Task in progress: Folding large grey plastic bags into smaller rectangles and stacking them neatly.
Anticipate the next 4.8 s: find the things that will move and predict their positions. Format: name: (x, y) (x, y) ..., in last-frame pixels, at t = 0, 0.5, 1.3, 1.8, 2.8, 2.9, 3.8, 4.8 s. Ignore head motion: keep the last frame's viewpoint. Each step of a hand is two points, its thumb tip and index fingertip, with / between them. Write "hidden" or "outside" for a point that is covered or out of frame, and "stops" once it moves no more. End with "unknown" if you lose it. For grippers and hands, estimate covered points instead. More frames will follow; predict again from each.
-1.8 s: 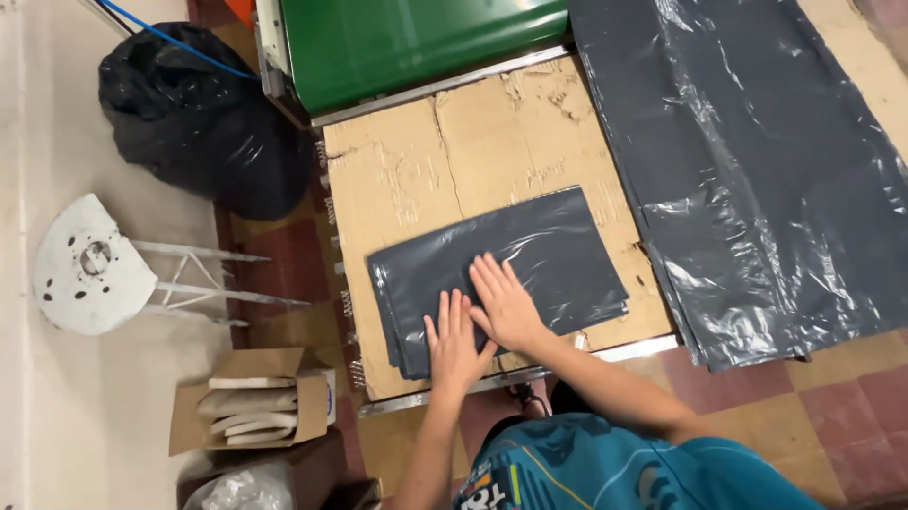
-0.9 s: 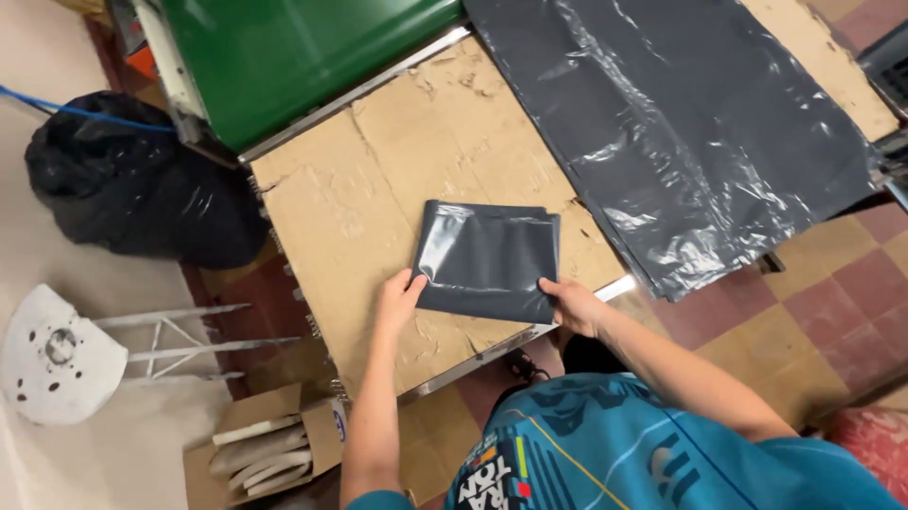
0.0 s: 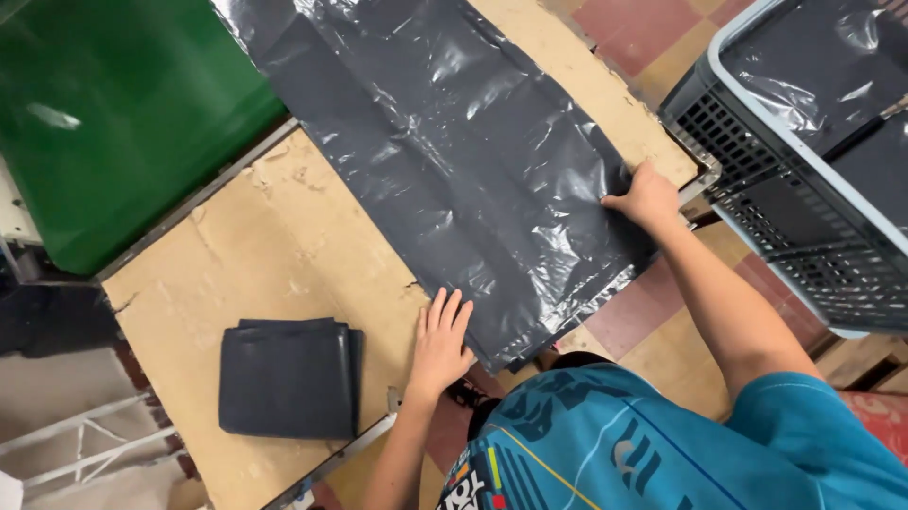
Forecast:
grey plastic bag: (454, 163) (447, 129) (495, 218) (480, 193) (465, 160) (477, 173) (482, 183) (479, 153)
left hand: (462, 349)/(468, 305) (506, 323)/(481, 283) (358, 233)/(338, 221) (345, 180)/(343, 188) (403, 158)/(416, 142) (399, 179)/(410, 161) (452, 133)/(443, 122) (492, 209)/(453, 183)
right hand: (599, 203)/(633, 180) (586, 134)/(580, 139) (594, 96)/(580, 89) (478, 81)/(490, 52) (456, 30)/(438, 28) (503, 63)/(489, 67) (477, 107)/(470, 100) (449, 179)/(437, 149)

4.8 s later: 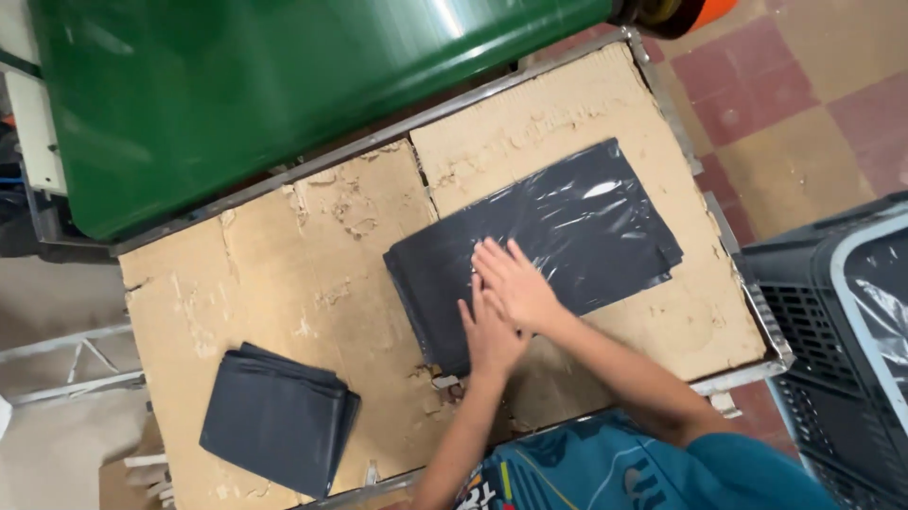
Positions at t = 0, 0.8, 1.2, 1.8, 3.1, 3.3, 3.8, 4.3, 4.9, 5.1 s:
grey plastic bag: (278, 418) (278, 418) (278, 418) (278, 418) (338, 482) (353, 499) outside hidden hidden hidden
grey plastic bag: (536, 252) (535, 268) (567, 264) (586, 264) (306, 416) (366, 446) outside outside hidden hidden
grey plastic bag: hidden hidden hidden hidden hidden hidden hidden hidden (120, 53) (132, 112)
grey plastic bag: hidden hidden hidden hidden hidden hidden hidden hidden outside (414, 9)
left hand: (531, 320)/(498, 280) (514, 381)/(503, 377) (473, 243)/(499, 273) (522, 254)/(506, 245) (275, 395)/(257, 372) (337, 473)/(331, 458) (662, 441)/(668, 385) (394, 316)/(397, 310) (188, 208)/(235, 197) (153, 229)/(207, 216)
right hand: (495, 273)/(493, 236) (522, 364)/(514, 321) (603, 325)/(591, 330) (603, 315)/(608, 314) (324, 441)/(342, 366) (382, 489)/(377, 437) outside outside (464, 106)/(451, 117) (464, 94)/(453, 103)

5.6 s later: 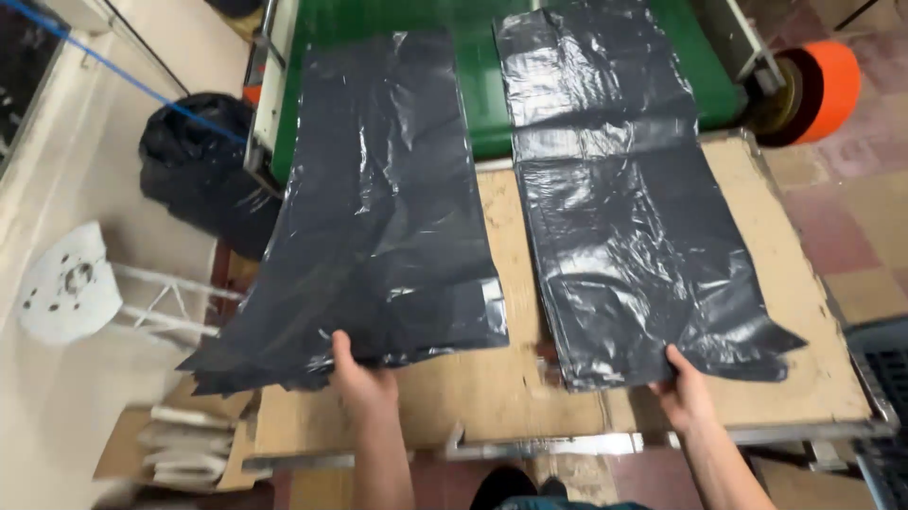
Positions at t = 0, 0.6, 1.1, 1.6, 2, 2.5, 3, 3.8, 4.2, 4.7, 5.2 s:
grey plastic bag: (376, 227) (370, 416) (393, 307) (384, 299) (384, 300) (384, 341) (381, 358) (382, 332) (388, 333) (403, 372) (419, 353)
grey plastic bag: (624, 205) (639, 279) stops
left hand: (338, 327)/(336, 316) (309, 486)/(322, 476) (299, 385)/(282, 392) (296, 402)/(294, 413) (411, 324)/(401, 294) (271, 283)/(320, 278) (303, 326)/(297, 315) (369, 324)/(346, 294) (369, 413)/(357, 365) (393, 414)/(390, 416) (363, 347)/(356, 352)
right hand: (666, 344)/(658, 347) (502, 493)/(493, 462) (490, 316)/(496, 309) (482, 306)/(492, 305) (440, 217)/(447, 176) (432, 288)/(433, 280) (434, 375)/(439, 352) (402, 312)/(412, 276) (371, 378)/(375, 338) (388, 475)/(389, 440) (470, 384)/(464, 387)

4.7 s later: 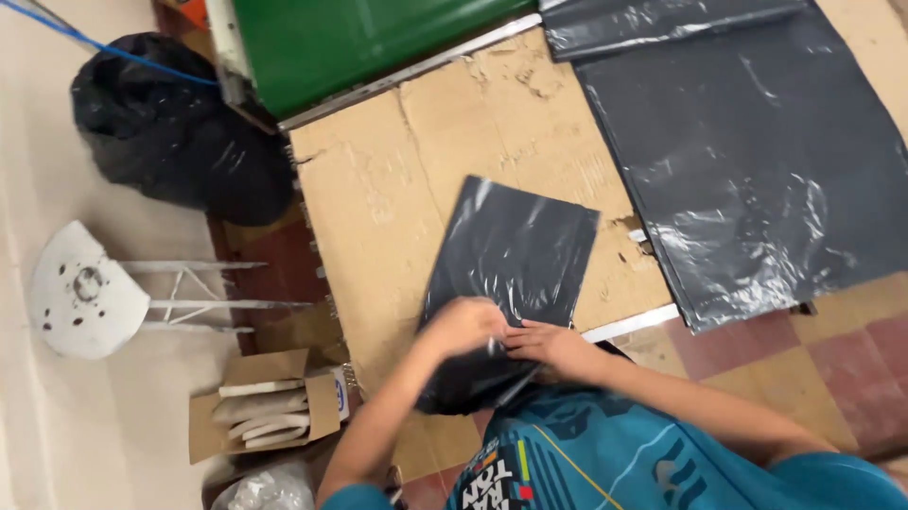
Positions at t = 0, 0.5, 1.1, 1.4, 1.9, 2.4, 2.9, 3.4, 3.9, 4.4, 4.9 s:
grey plastic bag: (504, 283) (504, 262) (471, 278) stops
grey plastic bag: (724, 142) (724, 142) (716, 123) (744, 113) (840, 201) (726, 118) (681, 138) (691, 126) (718, 183) (745, 173) (728, 185)
left hand: (507, 327)/(500, 330) (441, 273)/(435, 280) (712, 326)/(733, 254) (732, 326)/(738, 252) (687, 420)/(694, 427) (623, 18)/(591, 41) (575, 67)/(555, 77) (699, 66)/(695, 74) (563, 148)/(589, 144) (659, 172)/(633, 137) (717, 230)/(667, 188)
right hand: (528, 383)/(511, 352) (576, 276)/(566, 282) (860, 197)/outside outside outside outside (781, 4)/(790, 6) outside (873, 146)/(861, 151) (860, 176)/(833, 124) (793, 139)/(811, 85)

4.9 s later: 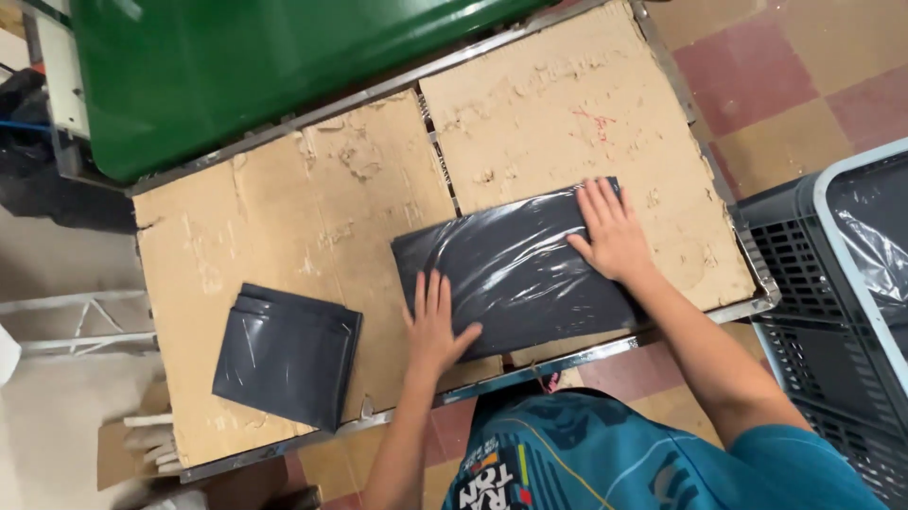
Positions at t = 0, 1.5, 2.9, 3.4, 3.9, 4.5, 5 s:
grey plastic bag: (288, 356) (288, 356) hidden hidden (565, 410) outside hidden
grey plastic bag: (518, 269) (555, 314) (244, 365) (267, 355) (607, 446) outside outside
left hand: (483, 322)/(448, 277) (499, 319)/(492, 320) (262, 365)/(229, 338) (260, 302)/(248, 283) (564, 416)/(569, 407) outside (846, 420)/(821, 393)
right hand: (559, 237)/(573, 188) (583, 308)/(591, 299) (267, 438)/(253, 387) (267, 409)/(274, 349) (609, 405)/(610, 372) outside outside

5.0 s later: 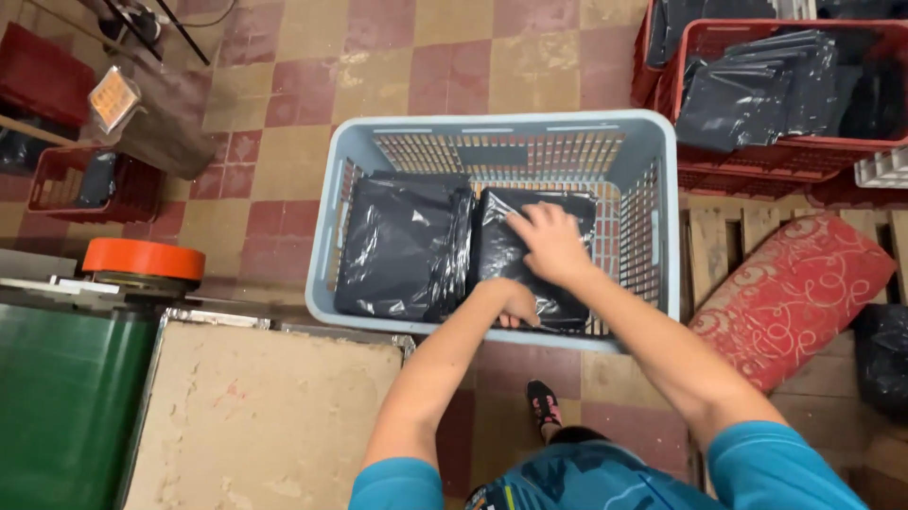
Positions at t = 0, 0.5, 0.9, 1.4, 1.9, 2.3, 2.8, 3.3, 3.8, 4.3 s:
grey plastic bag: (532, 255) (531, 257) (529, 260) (525, 278) hidden hidden hidden hidden hidden hidden
left hand: (540, 330)/(525, 325) (546, 320)/(523, 319) (548, 315)/(527, 304) outside outside outside outside outside outside outside
right hand: (534, 260)/(517, 220) (522, 264)/(495, 222) (517, 266)/(493, 220) (455, 276)/(448, 254) outside outside outside outside (150, 498)/(159, 490) (102, 477)/(125, 470)

